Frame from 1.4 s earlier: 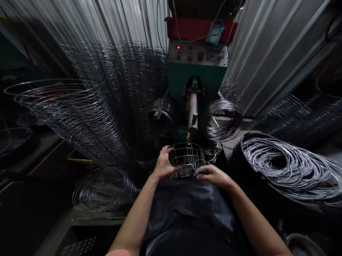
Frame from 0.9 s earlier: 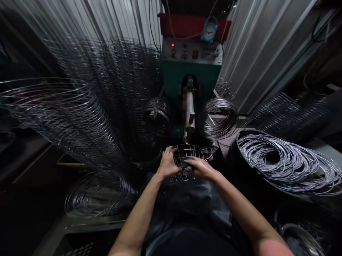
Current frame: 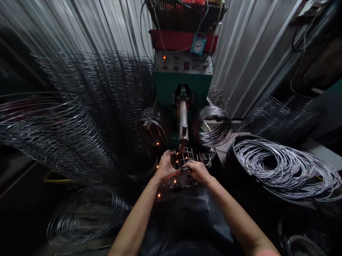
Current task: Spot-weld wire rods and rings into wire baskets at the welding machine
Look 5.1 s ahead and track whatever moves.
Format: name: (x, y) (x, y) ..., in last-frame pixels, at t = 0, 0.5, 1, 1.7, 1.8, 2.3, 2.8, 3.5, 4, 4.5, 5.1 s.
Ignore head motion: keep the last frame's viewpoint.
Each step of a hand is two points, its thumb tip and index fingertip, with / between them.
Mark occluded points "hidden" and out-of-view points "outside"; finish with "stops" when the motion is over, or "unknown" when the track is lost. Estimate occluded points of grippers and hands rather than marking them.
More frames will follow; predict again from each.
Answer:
round wire grid basket form: (183, 167) (181, 160) (180, 154) (176, 153) (176, 152) (176, 175) (179, 175) (180, 170) (180, 168) (180, 164) (181, 157)
open wire basket frame: (183, 169) (181, 161) (180, 155) (176, 154) (176, 154) (176, 176) (179, 176) (180, 172) (180, 169) (180, 165) (181, 159)
bunch of short wire rods: (186, 166) (197, 169) (217, 187) (216, 204) (214, 199) (183, 178) (183, 172) (183, 172) (186, 166) (194, 177) (207, 203)
left hand: (178, 169)/(176, 152) (179, 163)/(174, 147) (177, 156)/(170, 143) (171, 167)/(157, 150) (171, 165)/(156, 151) (172, 183)/(169, 161) (176, 179)/(174, 159) (176, 173)/(176, 154) (180, 167)/(178, 150) (179, 164)/(177, 147) (180, 155)/(175, 142)
right hand: (187, 170)/(182, 167) (195, 170)/(195, 165) (214, 188)/(214, 185) (210, 201)/(210, 201) (210, 200)/(209, 199) (181, 183)/(176, 184) (181, 175)/(178, 173) (185, 175)/(180, 173) (185, 168)/(182, 166) (193, 179)/(189, 172) (201, 202)/(198, 202)

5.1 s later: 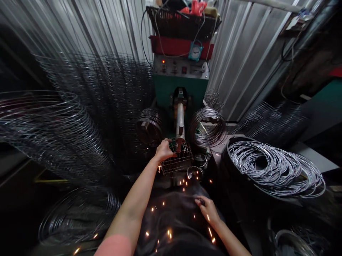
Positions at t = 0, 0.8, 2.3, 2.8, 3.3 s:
round wire grid basket form: (177, 157) (178, 170) (183, 169) (152, 153) (156, 171)
open wire basket frame: (177, 159) (178, 172) (175, 175) (70, 219) (62, 223)
bunch of short wire rods: (201, 201) (205, 201) hidden (166, 148) (171, 163)
left hand: (176, 155)/(172, 142) (176, 171)/(173, 152) (168, 172)/(169, 173) (35, 201)/(49, 194) (86, 223)/(94, 221)
right hand: (195, 200)/(193, 200) (201, 200)/(197, 200) (181, 154)/(184, 158) (155, 148)/(160, 151) (160, 165)/(163, 166)

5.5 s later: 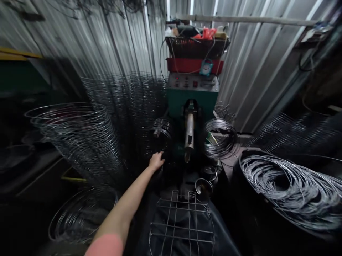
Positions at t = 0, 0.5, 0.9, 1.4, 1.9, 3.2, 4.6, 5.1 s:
small wire ring with cross rods: hidden (159, 145) (154, 148) (143, 178) hidden hidden hidden hidden
large steel wire ring: hidden hidden hidden (181, 222) (181, 228) (177, 233) (180, 228) (178, 230)
left hand: (163, 160)/(163, 152) (166, 165)/(168, 163) (161, 170)/(163, 162) (134, 173)/(137, 169) (153, 213)/(155, 204) (150, 254)/(149, 213) (153, 244)/(149, 214) (151, 249)/(149, 213)

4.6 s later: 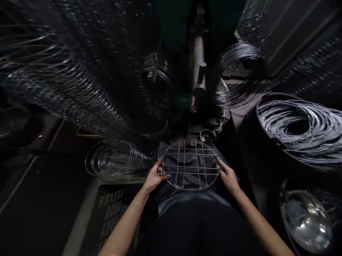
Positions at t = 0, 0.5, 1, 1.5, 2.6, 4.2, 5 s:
round wire grid basket form: (190, 165) (188, 166) (188, 168) (191, 170) (191, 168) (191, 168) (188, 174)
small wire ring with cross rods: hidden hidden hidden (118, 146) (189, 165) (191, 165) (188, 172)
large steel wire ring: (190, 166) (188, 167) (188, 171) (191, 171) (191, 170) (192, 170) (188, 176)
bunch of short wire rods: hidden hidden hidden (236, 156) hidden (228, 145) (229, 157)
left hand: (169, 176)/(162, 157) (168, 178)/(162, 157) (169, 186)/(163, 158) (109, 148)/(111, 142) (165, 159)/(167, 151) (172, 151)/(166, 133) (197, 155)/(200, 149)
right hand: (217, 166)/(215, 158) (216, 167)/(214, 158) (217, 168)/(214, 162) (231, 156)/(227, 150) (219, 158)/(215, 150) (225, 149)/(223, 143) (225, 155)/(223, 153)

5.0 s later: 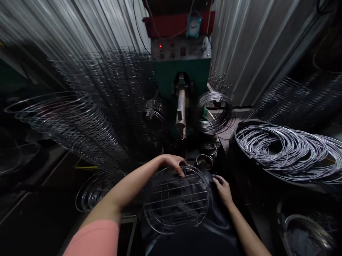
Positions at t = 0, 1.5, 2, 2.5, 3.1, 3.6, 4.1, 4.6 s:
round wire grid basket form: (176, 199) (173, 166) (186, 182) (182, 180) (181, 191) (181, 194) (182, 192) (180, 190)
small wire ring with cross rods: (176, 197) (173, 166) (186, 181) (183, 179) (182, 188) stops
large steel wire ring: (176, 201) (173, 164) (186, 183) (182, 182) (181, 194) (181, 197) (182, 194) (181, 193)
steel wire ring: hidden hidden (214, 116) (211, 124) (216, 125) (229, 121) (204, 182) (180, 190)
bunch of short wire rods: (218, 180) hidden hidden (225, 144) (239, 144) hidden hidden hidden
left hand: (183, 178)/(187, 172) (173, 174)/(175, 147) (187, 172)/(192, 167) (180, 166)/(181, 159) (161, 181)/(165, 166) (159, 185)/(163, 168) (152, 175)/(155, 172) (149, 180)/(156, 179)
right hand: (213, 178)/(212, 176) (218, 194)/(216, 191) (223, 129)/(223, 131) (222, 141)/(220, 142) (233, 141)/(233, 140) (255, 128)/(252, 123) (212, 146)/(210, 144) (193, 163)/(192, 164)

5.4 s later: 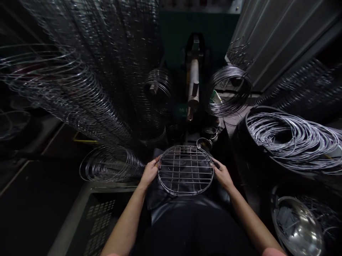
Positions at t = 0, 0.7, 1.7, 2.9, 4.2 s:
round wire grid basket form: (185, 171) (185, 171) (185, 171) (180, 140) (184, 134)
small wire ring with cross rods: (185, 169) (185, 169) (185, 170) (180, 141) (184, 136)
large steel wire ring: (185, 173) (184, 173) (185, 173) (180, 137) (184, 133)
steel wire ring: (185, 170) (185, 169) (185, 171) (180, 142) (184, 136)
left hand: (164, 161)/(165, 156) (160, 176)/(163, 161) (181, 148)/(181, 136) (183, 149)/(185, 126) (185, 140)/(186, 120)
right hand: (209, 163)/(207, 157) (210, 171)/(207, 161) (216, 155)/(215, 152) (208, 157)/(203, 155) (192, 138)/(189, 137)

